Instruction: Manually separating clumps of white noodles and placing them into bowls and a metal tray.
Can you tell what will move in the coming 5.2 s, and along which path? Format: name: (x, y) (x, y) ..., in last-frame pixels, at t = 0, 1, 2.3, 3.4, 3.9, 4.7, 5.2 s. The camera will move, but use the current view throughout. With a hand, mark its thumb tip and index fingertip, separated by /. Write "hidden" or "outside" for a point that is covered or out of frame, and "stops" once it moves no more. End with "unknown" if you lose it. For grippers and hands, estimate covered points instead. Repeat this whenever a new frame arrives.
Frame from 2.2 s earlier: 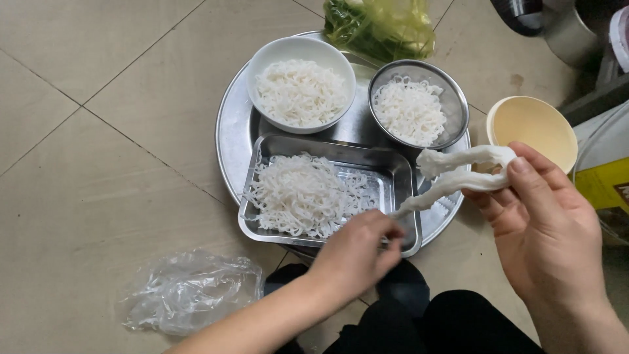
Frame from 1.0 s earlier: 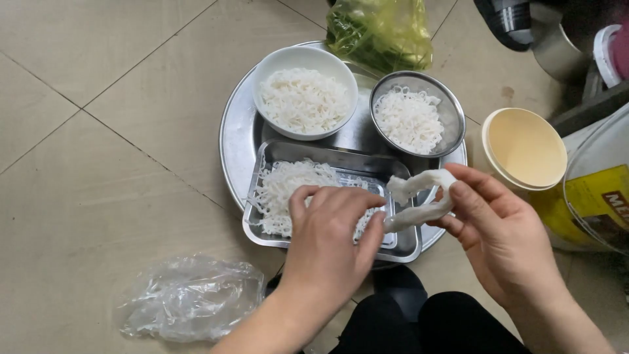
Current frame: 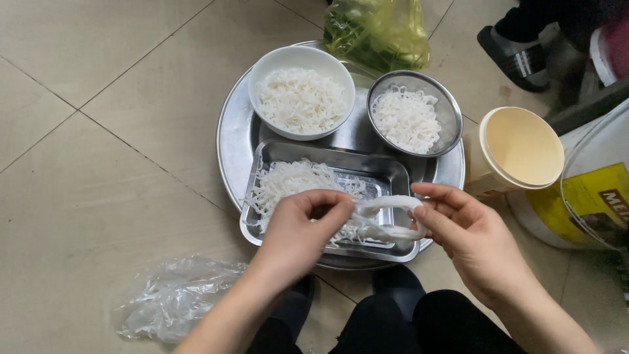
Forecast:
thick clump of white noodles: (391, 216) (450, 219) (387, 216) stops
thin white noodle strip: hidden (167, 185) (333, 202) (324, 189) (319, 187) (352, 222) (358, 219)
left hand: (351, 203)/(354, 204) (98, 162)/(94, 164) (324, 199)/(335, 198) (198, 189)/(204, 193) (127, 178)/(132, 178) (336, 218)/(332, 195) (354, 222)/(338, 187)
right hand: (421, 212)/(415, 190) (465, 193)/(464, 182) (398, 197)/(389, 199) (469, 175)/(464, 179) (521, 167)/(523, 168) (378, 226)/(364, 218) (364, 230)/(363, 221)

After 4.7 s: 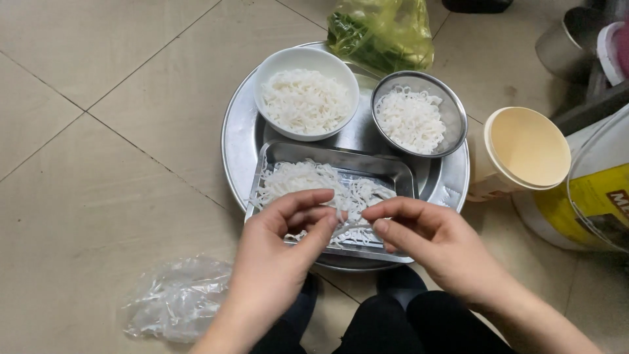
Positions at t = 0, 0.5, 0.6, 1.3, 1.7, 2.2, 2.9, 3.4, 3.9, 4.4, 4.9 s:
thick clump of white noodles: (387, 216) (387, 216) (387, 216) (387, 216) (387, 216) (387, 216) (387, 216) (383, 213) (436, 179) (428, 185) (421, 197)
thin white noodle strip: (352, 222) (357, 220) (358, 222) (333, 185) (324, 188) (335, 198) hidden hidden hidden hidden hidden
left hand: (335, 218)/(332, 195) (354, 222)/(337, 188) (355, 222)/(334, 186) (174, 190)/(157, 179) (114, 179)/(96, 172) (179, 154)/(173, 128) (289, 156)/(318, 121) (347, 254)/(364, 226) (384, 230)/(394, 221) (411, 208)/(413, 201) (403, 220)/(403, 223)
right hand: (378, 227)/(364, 218) (364, 230)/(363, 222) (364, 229)/(363, 223) (492, 175)/(492, 177) (535, 173)/(535, 173) (496, 143)/(500, 138) (360, 129)/(352, 122) (388, 240)/(395, 224) (466, 156)/(443, 174) (442, 186)/(411, 180) (427, 205)/(417, 213)

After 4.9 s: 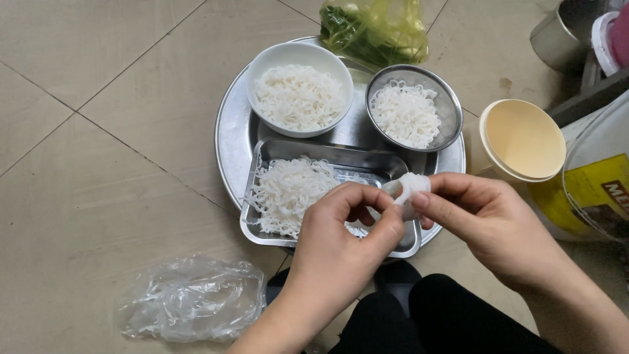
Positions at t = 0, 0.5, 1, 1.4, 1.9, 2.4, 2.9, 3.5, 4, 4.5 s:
thick clump of white noodles: (411, 192) (414, 184) (482, 182) (492, 161) (403, 203) (401, 192) (399, 180) stops
thin white noodle strip: hidden (252, 163) (32, 176) (97, 178) (276, 195) (343, 196) (350, 207) (354, 209) (337, 191) (140, 166)
left hand: (394, 215)/(394, 218) (217, 152)/(225, 158) (0, 167)/(0, 176) (29, 135)/(54, 147) (254, 182)/(264, 178) (340, 196)/(341, 199) (345, 206)/(347, 207) (343, 210)/(344, 214) (260, 183)/(272, 184) (134, 163)/(143, 168)
right hand: (418, 200)/(409, 208) (468, 181)/(455, 189) (512, 167)/(505, 175) (536, 140)/(532, 143) (417, 206)/(419, 223) (355, 202)/(347, 195) (356, 208)/(353, 209) (360, 209)/(361, 213) (429, 173)/(424, 177) (519, 156)/(517, 162)

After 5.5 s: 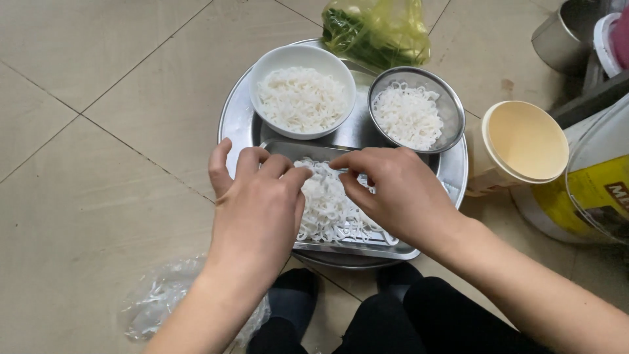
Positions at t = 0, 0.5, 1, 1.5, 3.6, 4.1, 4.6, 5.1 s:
thick clump of white noodles: (392, 206) (389, 213) (393, 210) (411, 193) (499, 147) (507, 134) (525, 107) (376, 199)
looped white noodle strip: hidden hidden hidden hidden hidden hidden (346, 232) (341, 210)
left hand: (295, 191)/(305, 177) (294, 196)/(268, 210) (287, 221)/(269, 169) (376, 247)/(369, 230) (340, 238)/(337, 240) (342, 241)/(338, 235) (356, 224)/(369, 216) (342, 211)/(348, 192)
right hand: (343, 177)/(335, 169) (384, 204)/(393, 200) (394, 233)/(401, 224) (432, 189)/(425, 193) unknown

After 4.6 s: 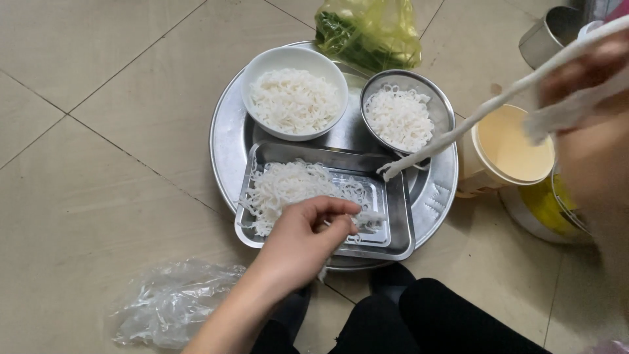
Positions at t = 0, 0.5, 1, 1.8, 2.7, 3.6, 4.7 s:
thick clump of white noodles: (511, 98) (363, 188) stops
looped white noodle strip: (339, 228) (335, 205) (333, 204) (323, 207) (287, 182) (275, 152) (308, 192)
left hand: (349, 220)/(362, 212) (335, 205)/(341, 187) (339, 217)/(326, 177) (307, 208)/(296, 162) (282, 179)/(277, 129) (233, 154)/(231, 91) (298, 183)/(299, 161)
right hand: outside/(597, 65) (386, 212)/(388, 188) (343, 214)/(333, 223) (366, 208)/(369, 214) (349, 217)/(368, 213) (314, 231)/(316, 231) (345, 221)/(351, 207)

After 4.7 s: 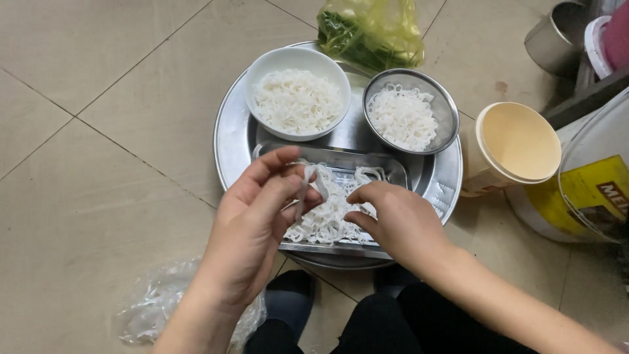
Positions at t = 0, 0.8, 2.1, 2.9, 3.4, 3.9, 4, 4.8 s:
looped white noodle strip: (309, 187) (322, 201) (302, 170) (275, 177) (332, 193) (334, 204) (335, 202) (223, 171)
left hand: (299, 178)/(299, 156) (291, 180)/(290, 162) (235, 137)/(246, 142) (258, 171)/(267, 139) (319, 207)/(333, 178) (323, 206)/(329, 190) (318, 207)/(323, 191) (65, 174)/(36, 163)
right hand: (347, 217)/(353, 203) (348, 198)/(340, 203) (384, 203)/(382, 210) (347, 209)/(356, 192) (342, 191)/(339, 206) (347, 205)/(348, 209) (358, 198)/(358, 201) (404, 203)/(405, 208)

